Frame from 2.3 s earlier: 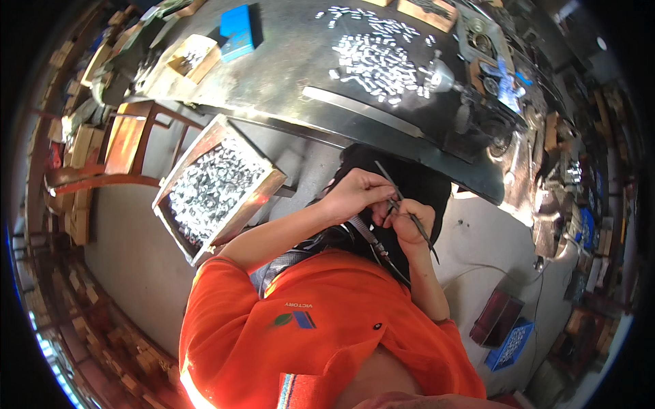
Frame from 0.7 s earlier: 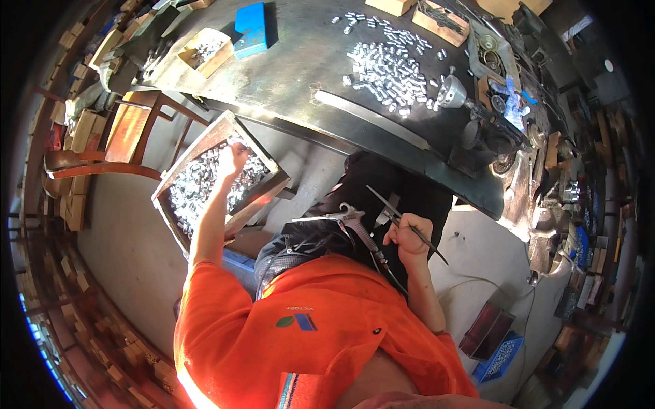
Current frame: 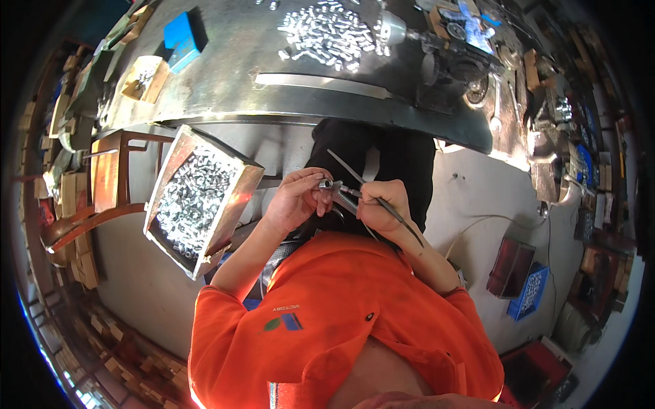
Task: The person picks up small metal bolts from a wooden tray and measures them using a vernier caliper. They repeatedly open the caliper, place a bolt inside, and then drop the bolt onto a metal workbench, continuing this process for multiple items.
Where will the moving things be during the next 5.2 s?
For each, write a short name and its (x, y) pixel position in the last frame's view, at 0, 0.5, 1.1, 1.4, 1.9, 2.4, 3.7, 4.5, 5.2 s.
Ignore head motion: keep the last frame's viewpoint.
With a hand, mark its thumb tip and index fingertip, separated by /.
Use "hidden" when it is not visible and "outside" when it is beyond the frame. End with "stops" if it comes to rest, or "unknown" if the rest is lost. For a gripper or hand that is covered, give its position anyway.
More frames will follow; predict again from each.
slim metal hand file: (378, 197) (366, 202) (379, 198) (380, 228) (359, 202) (389, 198) (385, 200) (371, 203) (376, 201)
small metal plug gauge: (350, 191) (344, 194) (353, 191) (350, 225) (333, 197) (369, 193) (364, 199) (345, 198) (352, 193)
small silver metal fitting: (325, 184) (330, 189) (325, 179) (309, 167) (333, 177) (311, 32) hidden hidden hidden
small silver metal fitting: hidden hidden hidden hidden hidden hidden hidden (325, 191) (322, 172)
left hand: (314, 175)/(327, 177) (324, 180)/(332, 182) (328, 185)/(331, 174) (310, 172)/(312, 161) (328, 184)/(335, 169) (322, 41)/(318, 33) (209, 152)/(204, 153) (325, 200)/(333, 187) (326, 180)/(330, 173)
right hand: (364, 204)/(377, 207) (357, 208)/(367, 208) (367, 206)/(379, 209) (368, 241)/(384, 235) (345, 205)/(353, 205) (377, 206)/(388, 215) (369, 207)/(383, 214) (358, 209)/(375, 211) (365, 206)/(378, 210)

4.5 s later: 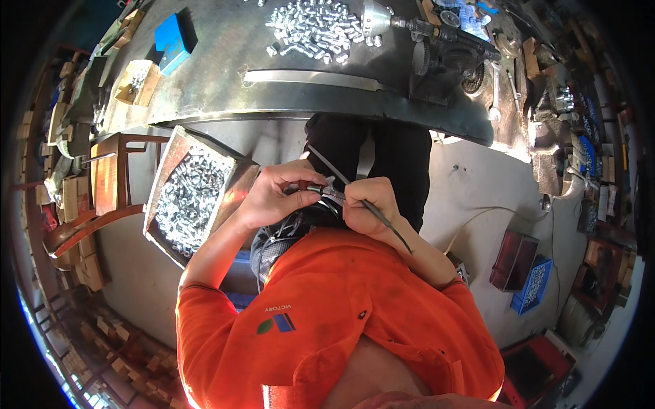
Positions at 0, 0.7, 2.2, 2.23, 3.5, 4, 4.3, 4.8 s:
slim metal hand file: (362, 198) (368, 196) (394, 188) (393, 186) (371, 166) (367, 171) (365, 174) (353, 185)
small metal plug gauge: (336, 194) (343, 189) (374, 186) (374, 185) (350, 166) (347, 169) (345, 174) hidden
small silver metal fitting: (314, 188) (311, 168) hidden hidden hidden hidden hidden hidden
left hand: (315, 197)/(323, 184) (316, 176)/(319, 169) (312, 58)/(312, 48) (317, 76)/(319, 68) (335, 155)/(349, 162) (279, 168)/(280, 158) (173, 173)/(169, 167) (173, 174)/(171, 172)
right hand: (349, 205)/(366, 207) (357, 202)/(370, 205) (376, 197)/(389, 207) (376, 196)/(389, 206) (355, 176)/(367, 186) (353, 185)/(367, 189) (351, 181)/(361, 193) (345, 200)/(356, 196)

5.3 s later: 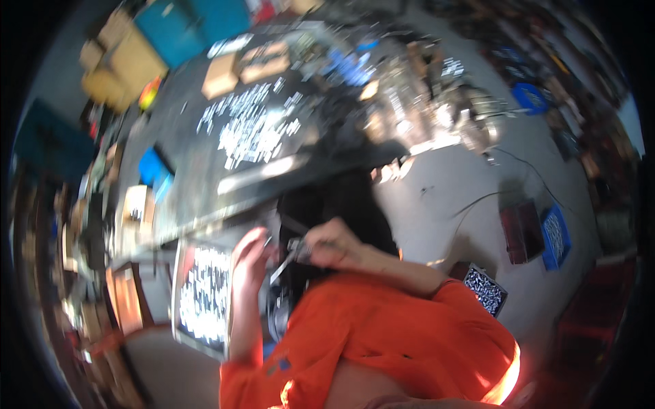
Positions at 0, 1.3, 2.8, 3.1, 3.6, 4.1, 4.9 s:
slim metal hand file: (315, 237) (335, 235) (341, 235) (333, 238) (336, 240) (333, 243) (320, 248)
small metal plug gauge: hidden (315, 237) (324, 240) (319, 245) (322, 246) (316, 248) (301, 246)
small silver metal fitting: (269, 242) (290, 230) hidden hidden (193, 148) stops
small silver metal fitting: hidden hidden hidden hidden hidden (274, 247) (293, 249)
left hand: (254, 244)/(255, 233) (294, 240)/(293, 229) (192, 202)/(186, 197) (201, 288)/(196, 282) (206, 281)/(200, 276) (266, 244)/(275, 240) (287, 246)/(295, 245)
right hand: (311, 253)/(324, 257) (328, 244)/(337, 242) (335, 244)/(344, 244) (328, 247)/(338, 248) (331, 248)/(339, 249) (329, 248)/(338, 247) (313, 255)/(321, 251)

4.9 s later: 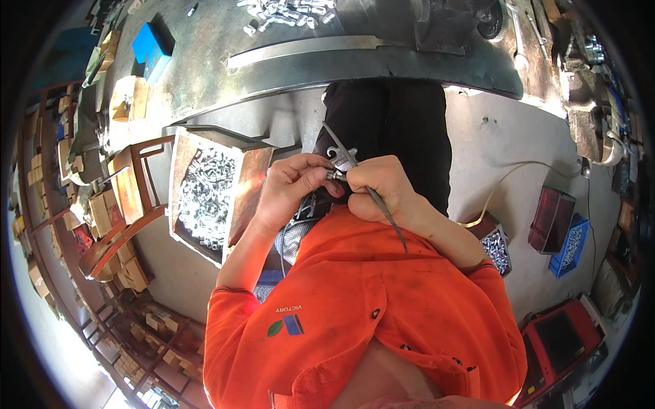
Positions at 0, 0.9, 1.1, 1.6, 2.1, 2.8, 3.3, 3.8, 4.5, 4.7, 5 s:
slim metal hand file: (368, 187) (382, 208) (370, 201) (405, 174) (397, 175) (383, 183) (381, 184) (385, 189) (375, 189) (379, 191) (372, 190)
small metal plug gauge: (341, 176) (348, 212) (338, 200) (372, 169) (373, 176) (357, 183) (355, 184) (353, 182) stops
small silver metal fitting: (329, 174) (302, 150) (309, 152) (275, 58) hidden hidden hidden hidden hidden hidden hidden
left hand: (320, 170)/(331, 167) (305, 156)/(304, 146) (311, 161)/(311, 147) (282, 62)/(276, 54) (203, 88)/(199, 80) (219, 166)/(211, 155) (205, 166)/(203, 168) (314, 164)/(332, 168) (330, 177)/(337, 167) (330, 183)/(338, 171) (334, 172)/(342, 174)
right hand: (355, 194)/(369, 193) (380, 219)/(395, 217) (365, 213)/(378, 208) (392, 177)/(403, 186) (385, 179)/(397, 189) (371, 184)/(383, 195) (372, 184)/(384, 194) (375, 196)/(388, 197) (363, 198)/(377, 194) (367, 200)/(380, 196) (363, 199)/(374, 197)

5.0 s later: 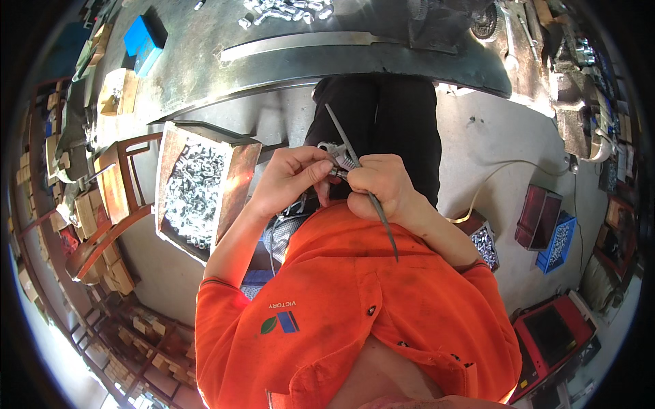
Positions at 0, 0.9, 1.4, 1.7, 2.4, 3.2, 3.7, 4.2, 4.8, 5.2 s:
slim metal hand file: (365, 183) (379, 202) (393, 164) (395, 176) (382, 178) (381, 179) (376, 181) (369, 176) (357, 180) (380, 195)
small metal plug gauge: (343, 174) (347, 205) (366, 161) (368, 175) (359, 180) (356, 181) (344, 177) (336, 169) (333, 169) (343, 190)
small silver metal fitting: (333, 171) (301, 140) (308, 95) outside hidden hidden hidden hidden hidden hidden
small silver metal fitting: hidden hidden hidden hidden hidden hidden (301, 167) (308, 159) (322, 167) (287, 136)
left hand: (327, 165)/(334, 167) (305, 146)/(305, 134) (314, 98)/(313, 85) outside (207, 165)/(199, 157) (211, 151)/(216, 146) (296, 157)/(304, 160) (290, 146)/(316, 156) (318, 166)/(323, 164) (293, 142)/(292, 130)
right hand: (356, 193)/(368, 190) (378, 211)/(393, 213) (380, 169)/(395, 180) (383, 182)/(401, 191) (370, 179)/(387, 192) (369, 181)/(388, 192) (365, 181)/(381, 188) (355, 182)/(371, 181) (346, 189)/(355, 186) (372, 200)/(387, 200)

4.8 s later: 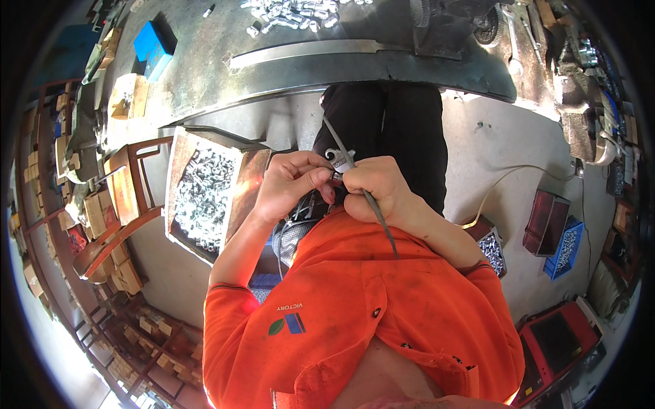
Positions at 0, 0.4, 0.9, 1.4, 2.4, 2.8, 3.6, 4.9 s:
slim metal hand file: (363, 186) (385, 201) (363, 202) (401, 176) (395, 170) (392, 174) (367, 187) (387, 155)
small metal plug gauge: (340, 176) (350, 196) (328, 199) (369, 171) (369, 168) (367, 173) (339, 178) (358, 159)
small silver metal fitting: (330, 174) (296, 143) (310, 152) (271, 28) hidden hidden hidden hidden
small silver metal fitting: hidden hidden hidden hidden hidden hidden (321, 174) (335, 154)
left hand: (326, 172)/(331, 171) (301, 149)/(301, 137) (310, 158)/(312, 144) (280, 35)/(271, 28) (216, 171)/(212, 160) (217, 165)/(215, 161) (314, 159)/(323, 168) (323, 150)/(329, 140)
right hand: (353, 196)/(361, 192) (378, 206)/(392, 206) (355, 210)/(369, 204) (390, 177)/(404, 188) (382, 179)/(397, 185) (380, 181)/(396, 186) (356, 198)/(373, 191) (366, 171)/(383, 176)

